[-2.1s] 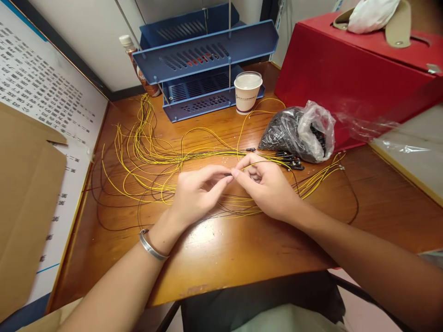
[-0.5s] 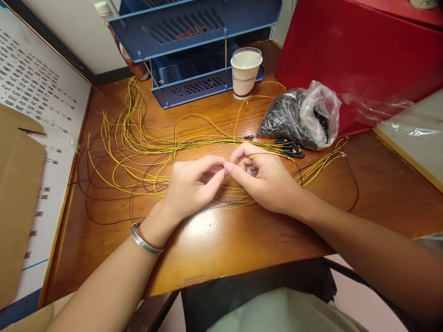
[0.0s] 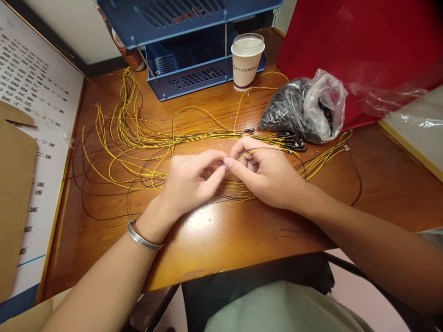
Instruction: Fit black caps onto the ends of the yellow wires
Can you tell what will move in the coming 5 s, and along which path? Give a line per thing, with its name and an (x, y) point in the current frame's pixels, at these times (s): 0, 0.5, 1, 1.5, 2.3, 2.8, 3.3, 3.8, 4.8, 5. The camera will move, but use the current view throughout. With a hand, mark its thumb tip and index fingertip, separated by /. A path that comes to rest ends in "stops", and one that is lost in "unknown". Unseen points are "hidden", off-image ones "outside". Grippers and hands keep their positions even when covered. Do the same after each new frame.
left hand: (225, 165)/(228, 164) (225, 166)/(228, 164) (224, 169)/(229, 168) (225, 167)/(229, 167) (227, 160)/(229, 157) (223, 157)/(224, 155) (226, 159)/(226, 153) stops
right hand: (226, 161)/(233, 167) (227, 163)/(233, 166) (225, 165)/(234, 169) (226, 166)/(233, 169) (231, 152)/(234, 160) (230, 154)/(232, 158) stops

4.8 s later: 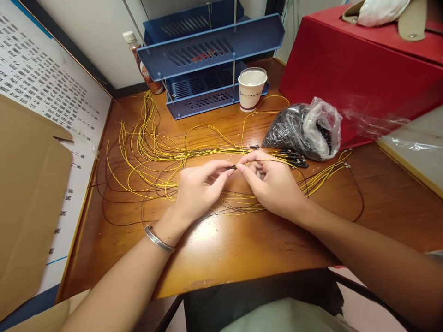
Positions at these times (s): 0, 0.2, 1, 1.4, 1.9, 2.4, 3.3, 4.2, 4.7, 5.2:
right hand: (239, 167)/(238, 170) (240, 167)/(238, 170) (238, 166)/(240, 169) (237, 165)/(239, 167) (241, 163)/(244, 165) (239, 163)/(241, 167) (241, 161)/(246, 165) (238, 164)/(241, 170) stops

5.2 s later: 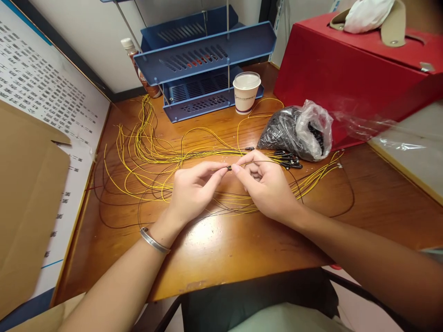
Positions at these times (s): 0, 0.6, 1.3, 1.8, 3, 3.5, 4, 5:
yellow and black wire pair: (266, 161) (264, 163) (263, 162) (261, 169) (263, 162) (263, 162) (266, 163) (266, 165)
left hand: (225, 172)/(228, 168) (229, 176)/(232, 174) (229, 177)/(233, 176) (229, 180)/(232, 185) (228, 179)/(231, 169) (228, 175)/(229, 171) (231, 176)/(232, 173) (231, 175)/(233, 175)
right hand: (232, 166)/(237, 170) (230, 171)/(237, 176) (228, 172)/(236, 176) (223, 180)/(234, 183) (227, 173)/(231, 177) (229, 173)/(233, 178) (230, 173)/(234, 178) (231, 169)/(235, 173)

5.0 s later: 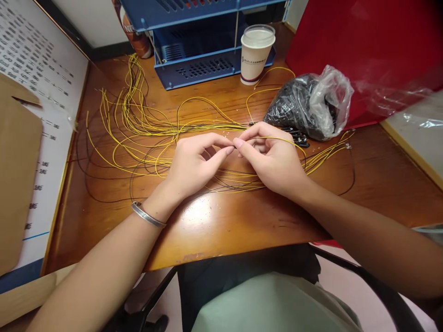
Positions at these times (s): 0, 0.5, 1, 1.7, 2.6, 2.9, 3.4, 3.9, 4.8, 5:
small black cap: hidden hidden (236, 144) (236, 140) (236, 148) (236, 150) (233, 138) (235, 140) (229, 156) (232, 154)
yellow and black wire pair: (275, 137) (274, 138) (278, 134) (283, 128) (270, 163) (277, 155) (279, 146) (279, 142) (270, 148) (273, 143)
left hand: (233, 148)/(235, 149) (234, 149)/(235, 149) (232, 148)/(234, 146) (232, 145)/(230, 143) (231, 151)/(232, 154) (234, 147)/(231, 150) (231, 141)/(232, 139) (230, 141)/(234, 137) (236, 155)/(237, 163) (237, 155)/(237, 162)
right hand: (234, 141)/(238, 146) (232, 142)/(236, 149) (237, 135)/(243, 139) (238, 128)/(251, 138) (225, 154)/(234, 164) (233, 135)/(238, 155) (236, 136)/(239, 140) (235, 135)/(243, 144) (230, 144)/(240, 156) (229, 142)/(241, 152)

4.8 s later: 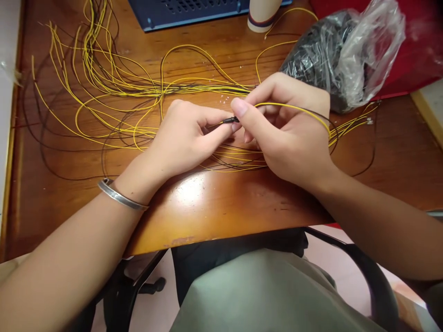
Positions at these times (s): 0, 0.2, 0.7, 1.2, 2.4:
small black cap: (229, 120) (233, 117) (240, 109) (235, 104) hidden
yellow and black wire pair: (291, 106) (296, 99) (303, 88) (303, 94) (289, 100)
left hand: (237, 123)/(236, 136) (239, 123)/(237, 134) (242, 120)/(237, 136) (232, 113)/(234, 105) (236, 127)/(239, 131)
right hand: (233, 100)/(243, 121) (231, 96)/(246, 116) (236, 79)/(250, 110) (241, 84)/(247, 108) (228, 103)/(240, 120)

